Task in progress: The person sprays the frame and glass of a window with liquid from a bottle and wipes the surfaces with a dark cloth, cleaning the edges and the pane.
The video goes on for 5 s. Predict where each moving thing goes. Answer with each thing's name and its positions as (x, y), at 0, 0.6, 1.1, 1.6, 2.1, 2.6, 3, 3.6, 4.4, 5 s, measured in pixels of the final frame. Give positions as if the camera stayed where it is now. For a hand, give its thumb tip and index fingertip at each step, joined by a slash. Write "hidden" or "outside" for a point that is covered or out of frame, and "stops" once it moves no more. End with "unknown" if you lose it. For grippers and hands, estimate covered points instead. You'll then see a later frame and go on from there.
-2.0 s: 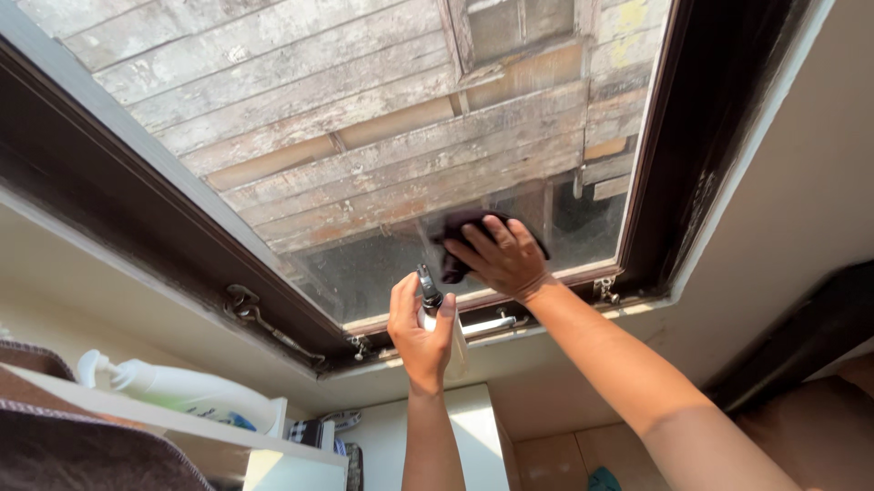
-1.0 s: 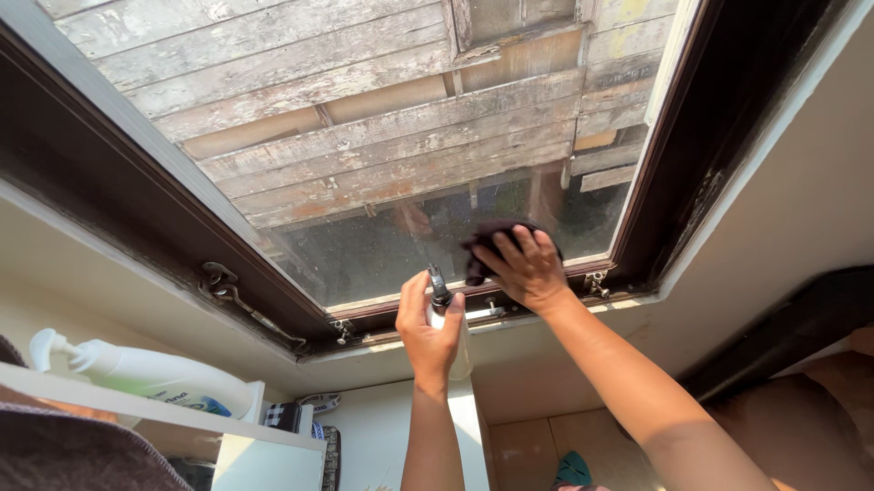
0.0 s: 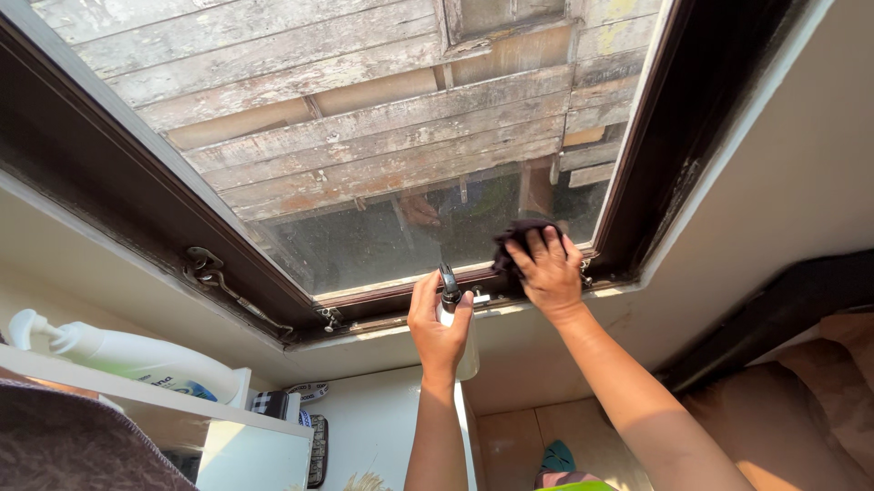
white spray bottle with black nozzle: (459, 329) (457, 362) (462, 376) (433, 386) (413, 396) (363, 392) (334, 334) (337, 365) (341, 375) (347, 377)
dark cleaning cloth: (527, 247) (494, 281) (562, 268) (449, 303) (461, 295) (386, 285) (351, 249) (286, 257) (299, 273) (308, 257)
left hand: (468, 294)/(446, 270) (464, 326)/(444, 301) (469, 337)/(446, 313) (441, 345)/(416, 323) (415, 354)/(388, 335) (354, 352)/(323, 341) (317, 285)/(299, 285) (314, 322)/(291, 321) (321, 336)/(297, 332) (329, 338)/(304, 334)
right hand: (518, 268)/(508, 242) (502, 296)/(491, 273) (569, 273)/(559, 254) (467, 307)/(445, 286) (475, 296)/(459, 278) (404, 295)/(378, 274) (379, 252)/(345, 240) (301, 278)/(273, 266) (315, 294)/(295, 280) (314, 284)/(292, 270)

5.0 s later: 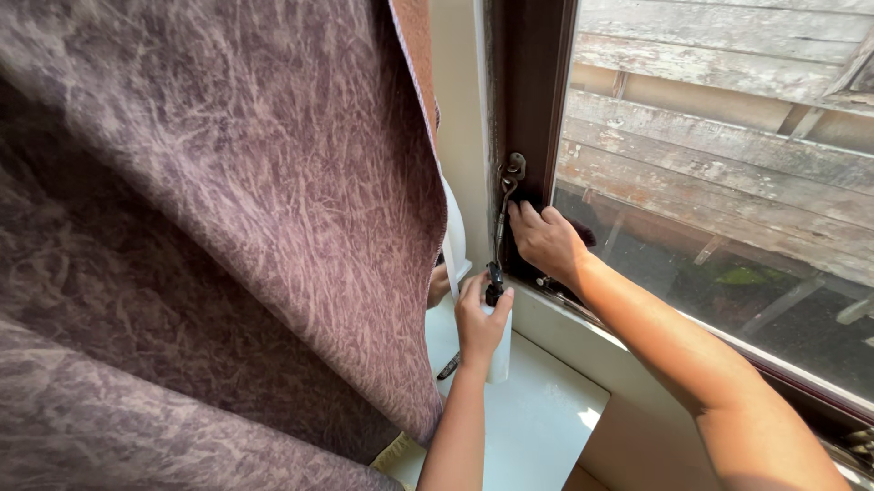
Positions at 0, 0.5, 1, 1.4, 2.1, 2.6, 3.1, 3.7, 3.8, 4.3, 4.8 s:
white spray bottle with black nozzle: (498, 330) (496, 320) (498, 326) (502, 329) (505, 326) (511, 246) (497, 288) (492, 299) (491, 297) (495, 301) (495, 309)
dark cleaning cloth: (539, 218) (559, 257) (558, 263) (545, 219) (566, 239) (587, 235) (519, 148) (536, 157) (538, 146) (530, 118) (527, 168)
left hand: (508, 291)/(492, 272) (505, 283)/(490, 265) (509, 286)/(495, 266) (513, 287)/(498, 266) (519, 276)/(504, 255) (531, 186)/(513, 187) (511, 231)/(490, 215) (506, 242)/(487, 225) (506, 242)/(488, 225) (510, 242)/(487, 223) (507, 248)/(485, 229)
right hand: (527, 242)/(520, 219) (527, 276)/(535, 276) (528, 278)/(530, 268) (546, 222)/(538, 209) (568, 256)/(561, 238) (588, 252)/(576, 235) (523, 173)/(501, 139) (540, 188)/(526, 164) (535, 174)/(522, 146) (540, 131)/(514, 106) (533, 194)/(504, 169)

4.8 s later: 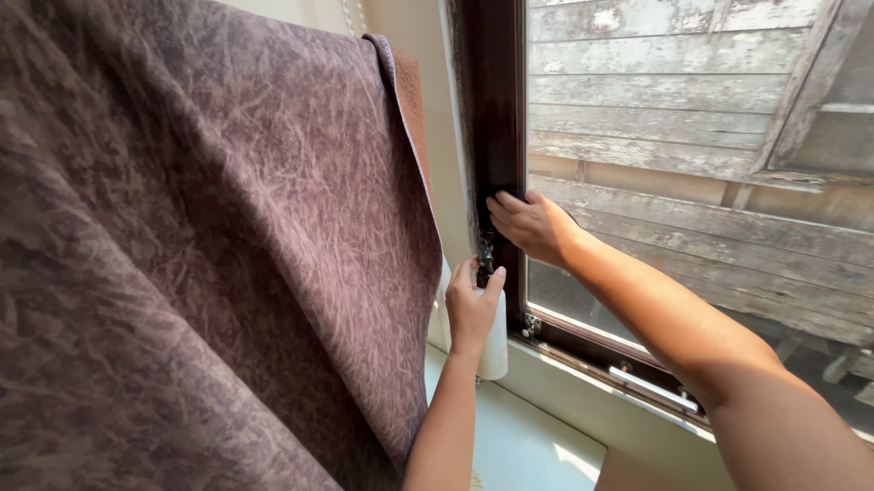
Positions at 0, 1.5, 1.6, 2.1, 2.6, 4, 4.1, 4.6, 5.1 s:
white spray bottle with black nozzle: (493, 322) (490, 284) (492, 281) (501, 202) (495, 199) (493, 215) (491, 216) (498, 223) (506, 269)
dark cleaning cloth: (511, 207) (538, 189) (543, 205) (577, 62) (543, 8) (552, 159) (545, 93) (542, 174) (553, 170)
left hand: (500, 268)/(480, 256) (496, 229)/(481, 219) (497, 227)/(483, 218) (511, 137)/(490, 134) (501, 132)/(482, 137) (490, 157)/(476, 156) (490, 156)/(476, 157) (499, 165)/(480, 161) (508, 212)/(492, 206)
right hand: (517, 228)/(492, 208) (550, 203)/(535, 173) (550, 218)/(532, 190) (587, 79)/(572, 52) (558, 26)/outside (538, 150)/(528, 140) (547, 73)/(542, 62) (551, 181)/(542, 167) (574, 171)/(563, 157)

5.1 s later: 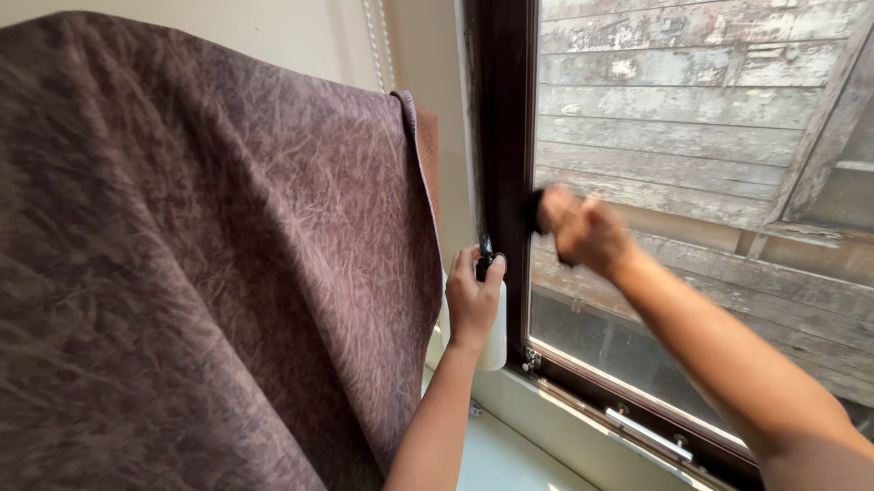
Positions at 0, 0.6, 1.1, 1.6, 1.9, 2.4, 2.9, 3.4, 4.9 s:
white spray bottle with black nozzle: (493, 312) (497, 314) (524, 232) (533, 105) (520, 101) (526, 173) (523, 192) (517, 236) (504, 432)
dark cleaning cloth: (546, 218) (554, 249) (576, 66) (601, 0) outside (513, 17) (515, 26) (516, 166) (570, 363)
left hand: (498, 258)/(484, 250) (507, 256)/(494, 246) (525, 176)/(513, 169) (541, 28)/(520, 35) (508, 15)/(493, 33) (518, 108)/(504, 109) (518, 133)/(505, 131) (512, 181)/(496, 173) (519, 411)/(502, 392)
right hand: (567, 220)/(556, 206) (569, 259)/(547, 240) (582, 74)/(570, 54) (608, 5)/outside outside (535, 69)/(524, 48) (531, 51)/(524, 47) (525, 185)/(514, 176) (584, 372)/(571, 342)

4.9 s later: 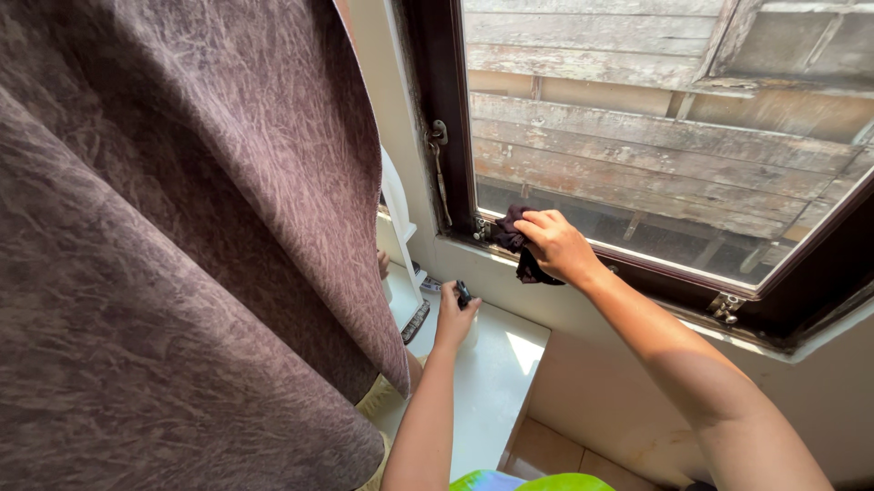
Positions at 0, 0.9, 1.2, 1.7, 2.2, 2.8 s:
white spray bottle with black nozzle: (467, 321) (477, 349) stops
dark cleaning cloth: (519, 243) (509, 256) (519, 274) (528, 281) (501, 257) outside
left hand: (479, 300)/(462, 286) (493, 280)/(465, 242) (508, 282)/(501, 263) (514, 285)/(510, 262) (480, 250)/(487, 250) (442, 10)/(423, 0)
right hand: (533, 248)/(518, 222) (525, 264)/(516, 225) (528, 277)/(525, 251) (534, 272)/(521, 250) (547, 263)/(542, 236) (590, 40)/outside

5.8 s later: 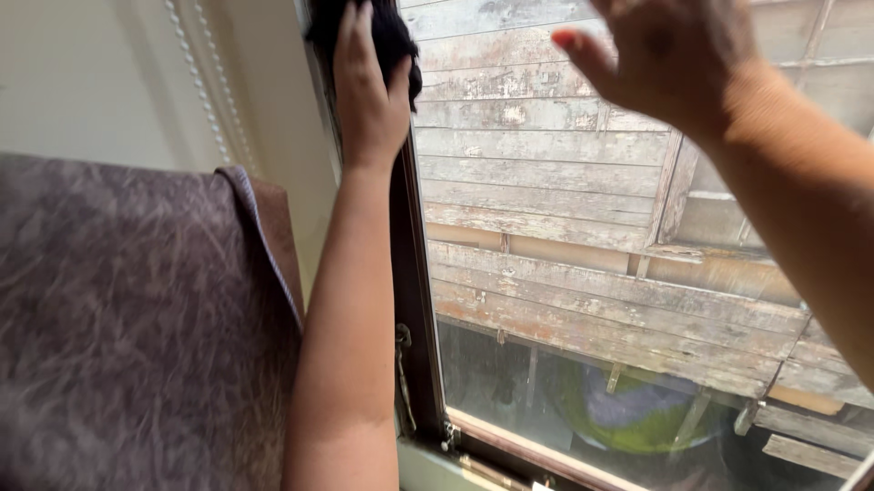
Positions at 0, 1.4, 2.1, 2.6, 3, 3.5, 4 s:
dark cleaning cloth: (366, 41) outside outside outside outside outside (727, 428)
left hand: (407, 52)/(366, 3) outside outside outside outside outside (574, 460)/(570, 440)

